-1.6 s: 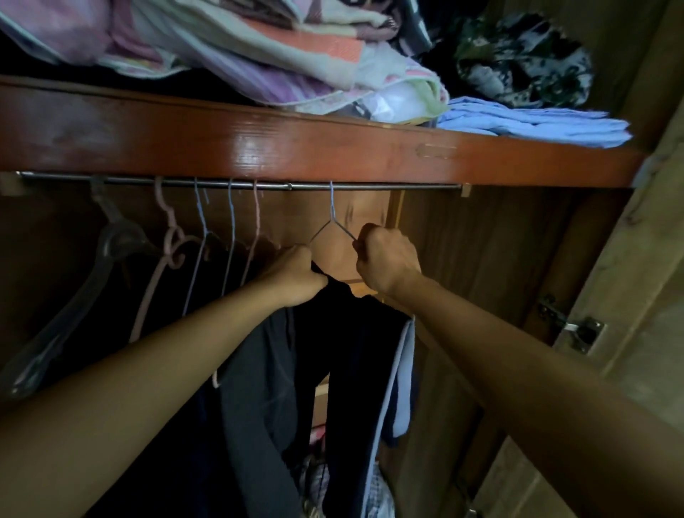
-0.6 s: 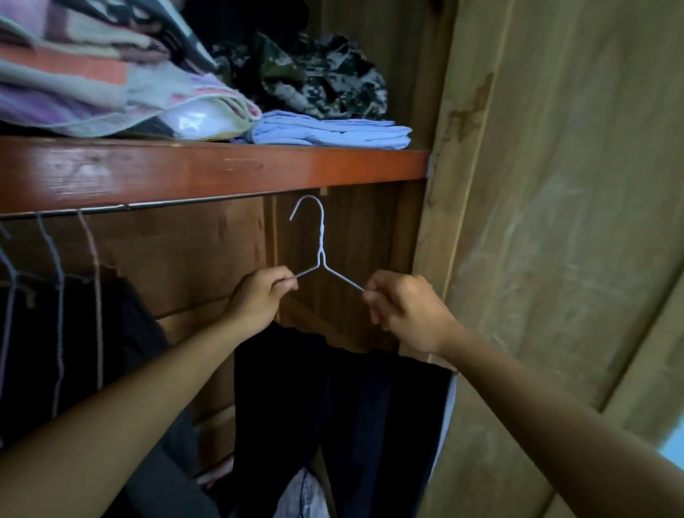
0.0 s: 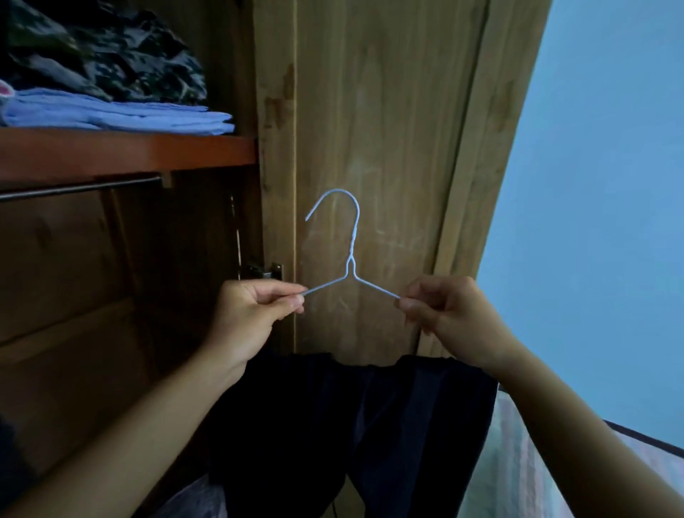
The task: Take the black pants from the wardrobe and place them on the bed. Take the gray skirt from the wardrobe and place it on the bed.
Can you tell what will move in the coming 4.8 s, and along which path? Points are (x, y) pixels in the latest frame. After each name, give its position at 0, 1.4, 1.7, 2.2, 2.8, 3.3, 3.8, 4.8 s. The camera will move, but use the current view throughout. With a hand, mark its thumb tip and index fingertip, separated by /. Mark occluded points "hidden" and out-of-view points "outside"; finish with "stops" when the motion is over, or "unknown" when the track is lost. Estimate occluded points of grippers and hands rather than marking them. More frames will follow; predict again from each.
black side-striped pants on a wire hanger: (353, 433) outside outside outside outside outside outside outside
left hand: (299, 301)/(306, 289) outside outside outside outside outside outside outside
right hand: (403, 304)/(404, 313) outside outside outside outside outside outside outside

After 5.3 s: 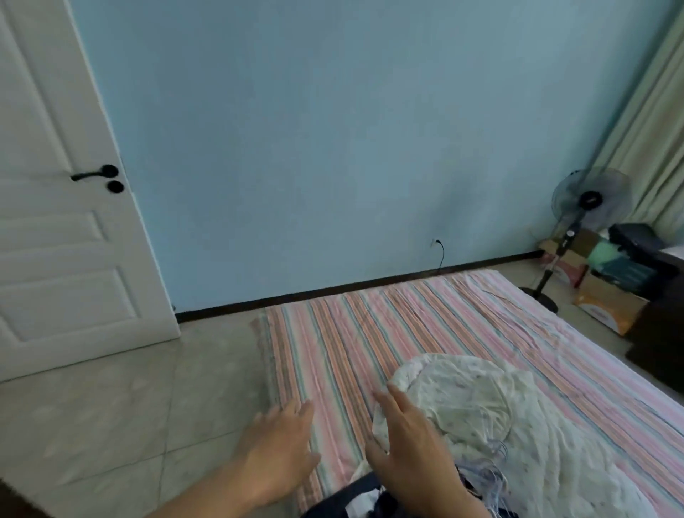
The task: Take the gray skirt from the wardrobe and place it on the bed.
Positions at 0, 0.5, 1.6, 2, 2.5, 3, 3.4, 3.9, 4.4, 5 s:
left hand: (320, 446)/(313, 402) outside unknown
right hand: (368, 438)/(368, 389) outside unknown

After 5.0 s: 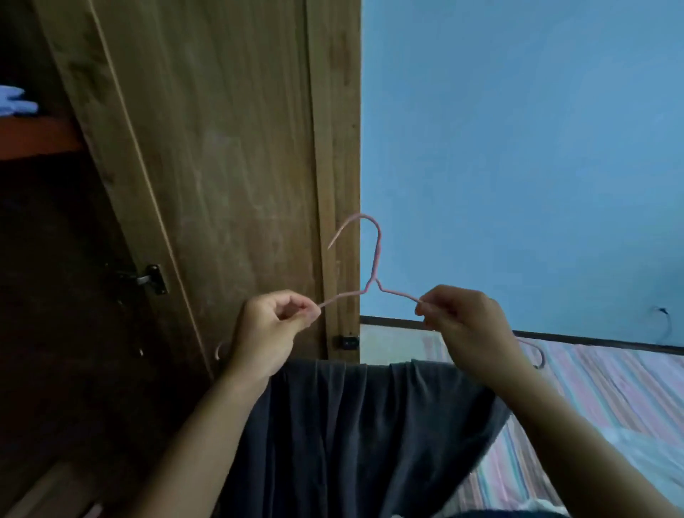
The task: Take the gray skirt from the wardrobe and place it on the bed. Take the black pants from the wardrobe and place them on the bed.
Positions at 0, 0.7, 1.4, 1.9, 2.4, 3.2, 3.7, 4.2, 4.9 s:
gray skirt on a pink hanger: (358, 438) outside outside outside outside outside outside outside outside
left hand: (317, 310)/(322, 307) (443, 354)/(439, 354) outside outside outside outside outside outside (604, 473)/(604, 437)
right hand: (423, 308)/(417, 319) (593, 430)/(578, 418) outside outside outside outside outside outside (613, 494)/(638, 475)

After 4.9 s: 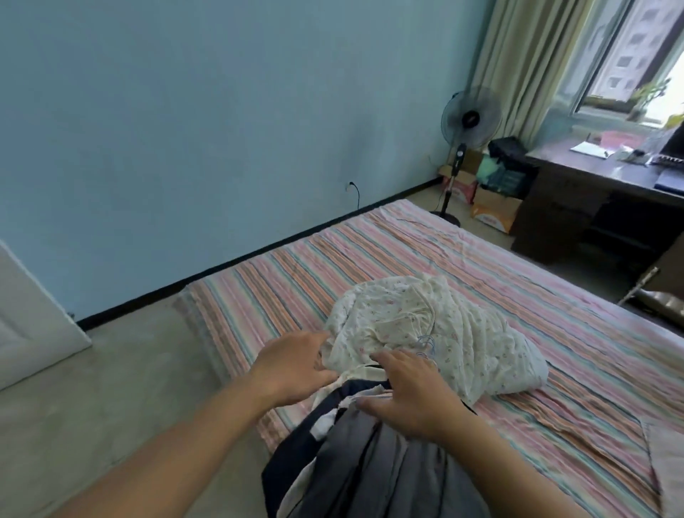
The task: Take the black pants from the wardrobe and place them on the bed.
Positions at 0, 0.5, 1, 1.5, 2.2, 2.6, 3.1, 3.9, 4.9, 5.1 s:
left hand: (342, 373)/(334, 332) outside unknown
right hand: (352, 394)/(366, 350) outside/(3, 364) unknown

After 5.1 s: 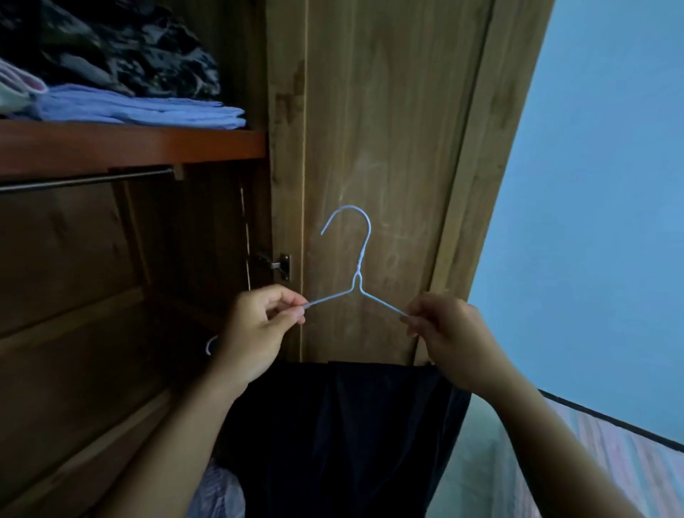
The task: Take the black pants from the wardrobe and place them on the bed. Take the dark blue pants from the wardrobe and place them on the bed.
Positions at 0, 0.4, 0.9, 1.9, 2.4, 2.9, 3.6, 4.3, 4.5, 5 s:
plain black pants on a blue hanger: (342, 438) (473, 482) outside outside outside outside outside outside stops
left hand: (300, 309)/(310, 308) (428, 338)/(445, 339) (583, 399)/(602, 402) outside outside outside outside outside outside outside/(611, 497)
right hand: (408, 317)/(410, 329) (558, 363)/(557, 370) outside outside outside outside outside outside outside outside

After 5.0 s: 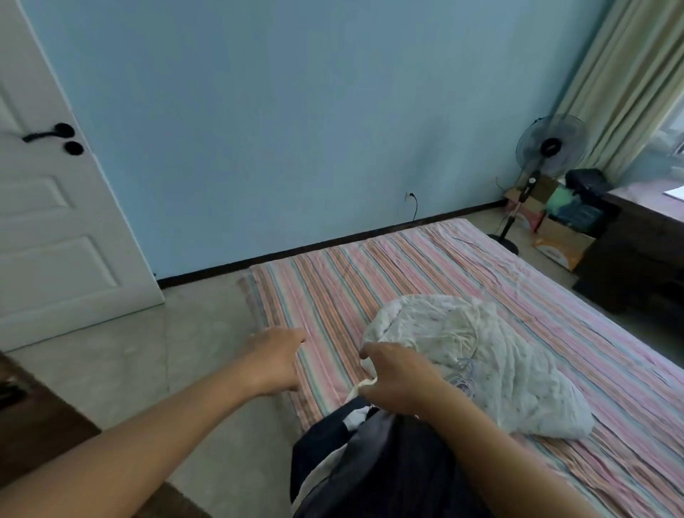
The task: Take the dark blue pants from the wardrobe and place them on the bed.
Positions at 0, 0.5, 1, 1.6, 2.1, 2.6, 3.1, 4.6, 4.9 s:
left hand: (303, 383)/(305, 347) (76, 486)/(90, 383) outside unknown
right hand: (365, 384)/(364, 356) (109, 453)/(114, 369) outside unknown

